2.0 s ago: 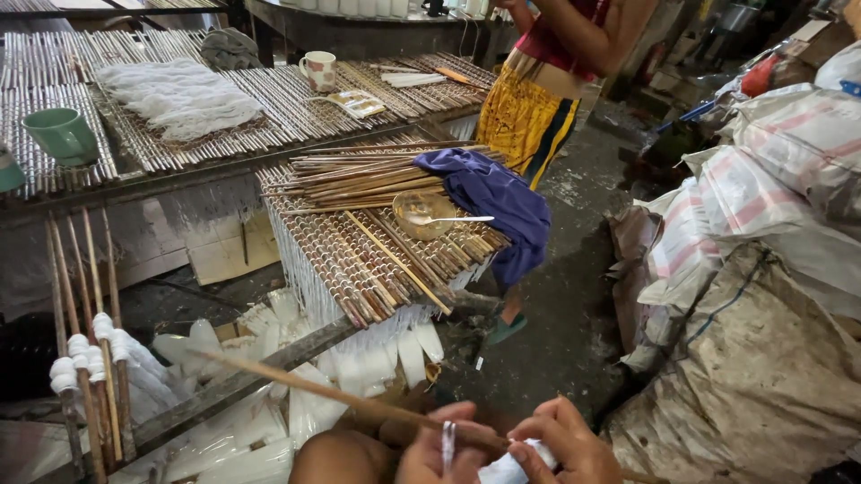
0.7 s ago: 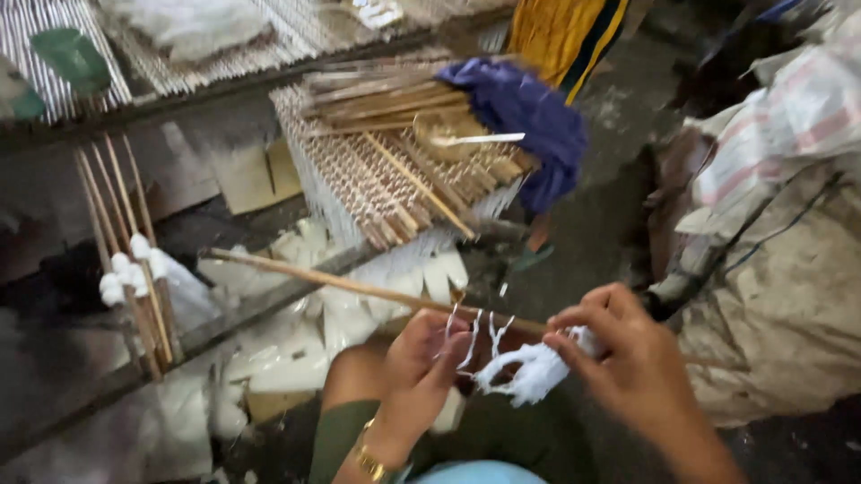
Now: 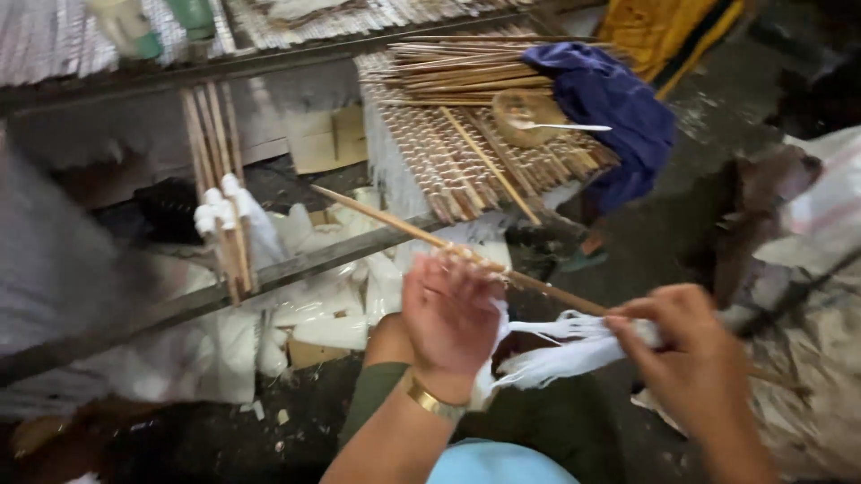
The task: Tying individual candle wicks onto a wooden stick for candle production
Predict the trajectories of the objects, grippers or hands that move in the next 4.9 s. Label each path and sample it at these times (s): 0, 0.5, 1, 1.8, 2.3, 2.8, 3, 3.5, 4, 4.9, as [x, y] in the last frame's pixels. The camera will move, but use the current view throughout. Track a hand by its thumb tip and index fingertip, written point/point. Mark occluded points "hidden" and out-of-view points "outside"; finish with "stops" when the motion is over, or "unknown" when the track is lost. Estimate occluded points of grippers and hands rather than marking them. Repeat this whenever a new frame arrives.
wooden stick strung with wicks: [538, 286] [558, 274] [646, 208] [560, 303] [549, 304] [538, 299] [538, 298] [536, 296] [552, 293] [556, 289]
bundle of white wicks: [576, 352] [630, 354] [685, 339] [613, 367] [606, 377] [598, 373] [612, 365] [613, 363] [603, 369] [616, 377]
left hand: [427, 254]/[444, 267] [408, 242]/[419, 259] [399, 292]/[413, 311] [605, 339]/[609, 347] [609, 354]/[609, 354] [579, 341]/[581, 319] [605, 354]/[607, 357] [605, 353]/[601, 353] [573, 338]/[570, 332] [583, 334]/[587, 320]
right hand: [615, 322]/[615, 315] [654, 312]/[662, 304] [785, 270]/[799, 264] [632, 338]/[627, 333] [636, 340]/[616, 333] [625, 342]/[615, 335] [630, 341]/[614, 334] [628, 345]/[615, 332] [633, 342]/[631, 328] [635, 336]/[640, 335]

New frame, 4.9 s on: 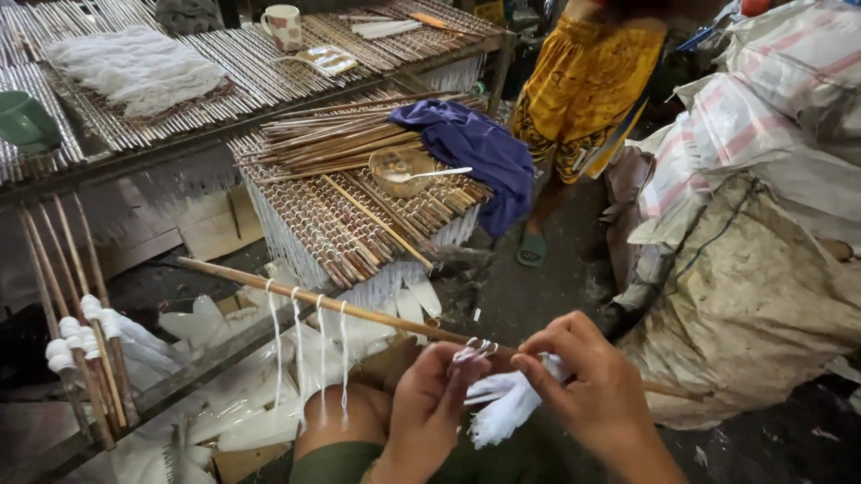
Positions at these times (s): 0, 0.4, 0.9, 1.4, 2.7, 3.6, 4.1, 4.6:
wooden stick strung with wicks: [441, 335] [442, 328] [430, 330] [442, 309] [447, 324] [436, 342] [323, 363] [320, 356]
bundle of white wicks: [511, 403] [522, 393] [505, 409] [523, 395] [489, 385] [515, 385] [502, 407] [512, 411]
left hand: [471, 372]/[475, 357] [431, 345]/[444, 341] [457, 357]/[453, 347] [451, 388]/[456, 429] [340, 319]/[353, 328] [489, 358]/[496, 343] [499, 398]/[490, 381] [492, 392]/[499, 392]
right hand: [517, 359]/[523, 356] [527, 353]/[525, 346] [538, 362]/[504, 329] [556, 339]/[515, 314] [521, 341]/[510, 328] [530, 368]/[514, 343] [530, 376]/[516, 366] [547, 370]/[523, 366]

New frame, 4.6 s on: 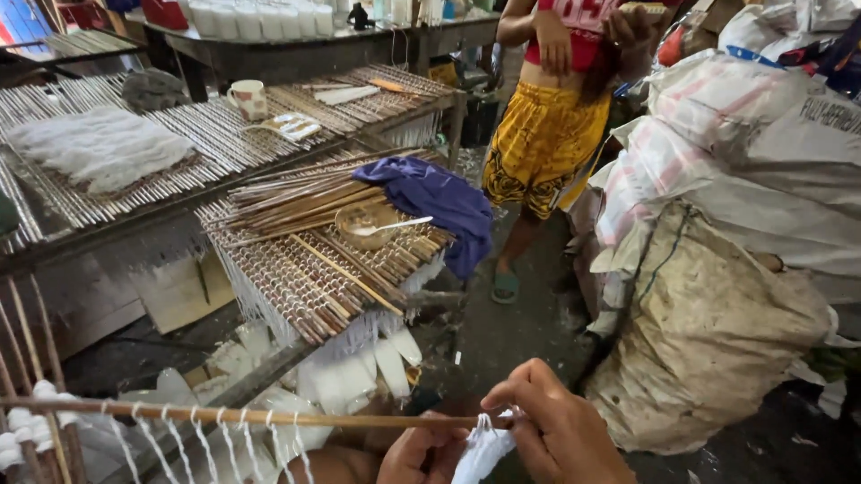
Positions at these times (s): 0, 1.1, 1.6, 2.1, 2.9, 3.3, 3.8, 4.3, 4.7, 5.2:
wooden stick strung with wicks: [289, 418] [300, 400] [296, 405] [287, 380] [307, 376] [285, 371] [297, 382] [306, 368] [335, 365] [381, 307]
bundle of white wicks: [482, 452] [489, 470] [466, 463] [490, 452] [483, 440] [468, 448] [468, 445] [462, 448] [481, 415] [518, 406]
left hand: [464, 435]/[470, 434] [408, 422]/[415, 412] [446, 421]/[464, 420] [434, 421]/[441, 391] [397, 407]/[394, 401] [390, 392]/[412, 409] [416, 417]/[407, 409] [337, 391]/[358, 397] [335, 377]/[346, 392] [343, 450]/[359, 455]
right hand: [510, 406]/[489, 405] [480, 418]/[473, 407] [470, 419]/[471, 408] [482, 414]/[494, 398] [510, 398]/[494, 389] [497, 401]/[461, 382] [490, 399]/[460, 387] [482, 401]/[469, 384] [499, 386]/[493, 370] [541, 334]/[537, 316]

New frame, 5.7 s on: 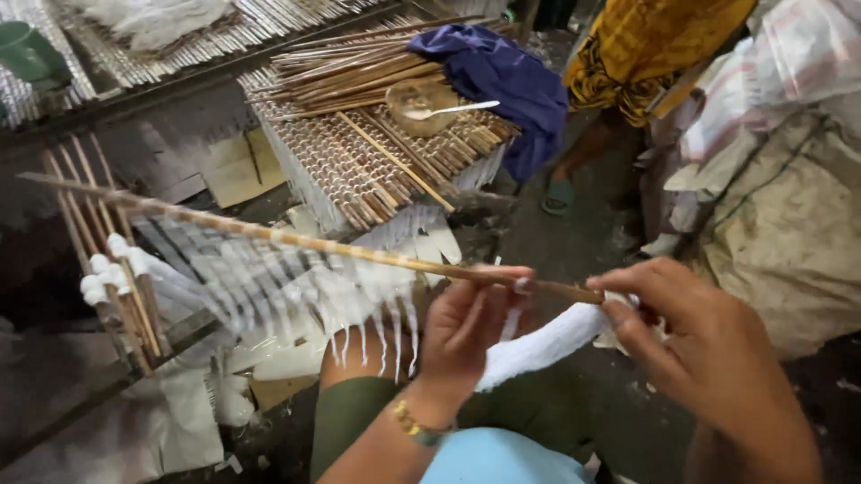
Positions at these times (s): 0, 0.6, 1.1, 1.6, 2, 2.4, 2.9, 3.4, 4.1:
wooden stick strung with wicks: [350, 250] [316, 245] [319, 246] [318, 236] [319, 265] [319, 238] [316, 234] [312, 236] [311, 215]
bundle of white wicks: [545, 343] [559, 338] [555, 348] [570, 342] [550, 353] [558, 343] [545, 353] [551, 339] [538, 342]
left hand: [500, 292]/[527, 277] [556, 334]/[559, 316] [533, 327]/[527, 305] [556, 334]/[561, 330] [521, 313]/[529, 305] [542, 328]/[553, 332] [494, 299]/[509, 294] [496, 311]/[505, 303] [443, 278]/[448, 301]
right hand: [610, 308]/[589, 289] [602, 314]/[581, 304] [584, 315]/[580, 308] [577, 320]/[579, 308] [585, 318]/[572, 313] [584, 313]/[574, 306] [573, 312]/[583, 306] [580, 311]/[570, 293] [564, 306]/[552, 293]

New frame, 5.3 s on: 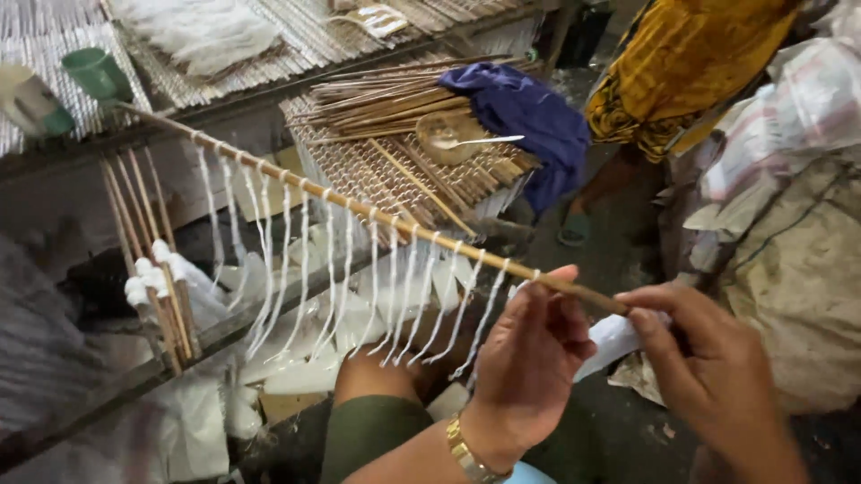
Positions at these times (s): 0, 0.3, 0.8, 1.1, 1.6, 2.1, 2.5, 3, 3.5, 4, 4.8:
wooden stick strung with wicks: [377, 215] [356, 221] [347, 230] [347, 224] [347, 224] [361, 270] [311, 274] [298, 282] [303, 266] [300, 269] [277, 253]
bundle of white wicks: [608, 339] [579, 353] [558, 361] [559, 365] [566, 359] [538, 377] [608, 333] [531, 418] stops
left hand: [533, 289]/[570, 273] [585, 334]/[582, 305] [533, 318]/[549, 306] [554, 327]/[561, 330] [563, 337]/[565, 334] [530, 334]/[541, 314] [414, 294]/[427, 288] [411, 309]/[428, 304] [488, 325]/[503, 315] [516, 346]/[526, 336] [477, 320]/[490, 311]
right hand: [641, 316]/[620, 305] [628, 316]/[598, 307] [605, 328]/[594, 313] [601, 327]/[590, 312] [605, 325]/[589, 312] [570, 345]/[565, 330] [745, 316]/[734, 297] [506, 405]/[492, 388] [541, 343]/[521, 323] [522, 345]/[534, 316] [545, 323]/[540, 308]

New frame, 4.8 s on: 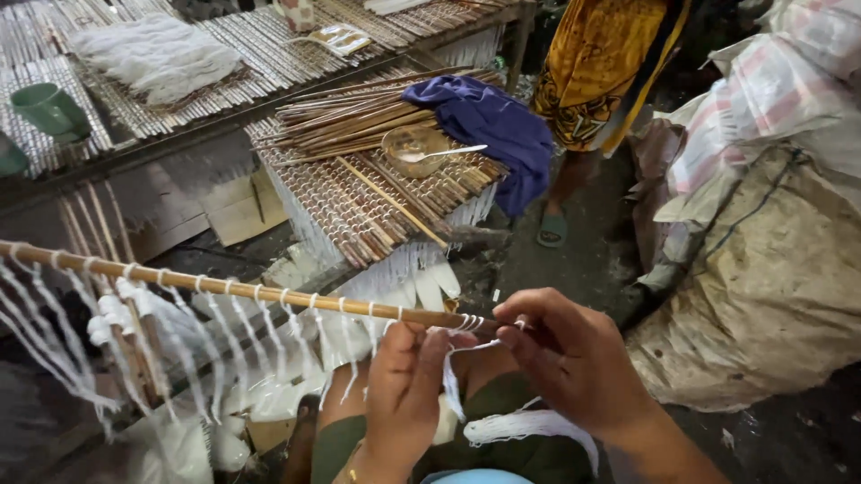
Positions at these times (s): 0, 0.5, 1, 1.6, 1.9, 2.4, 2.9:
wooden stick strung with wicks: [229, 288] [214, 263] [172, 280] [185, 94] [197, 54] [198, 167] [257, 194]
left hand: [441, 337]/[455, 326] [449, 335]/[459, 333] [410, 338]/[404, 355] [369, 359]/[385, 376] [379, 374]/[391, 379] stops
right hand: [506, 336]/[502, 320] [502, 330]/[500, 319] [502, 333]/[478, 318] [452, 168]/[415, 137] [351, 81]/[344, 70] [312, 220]/[289, 211] [328, 268]/[317, 255]

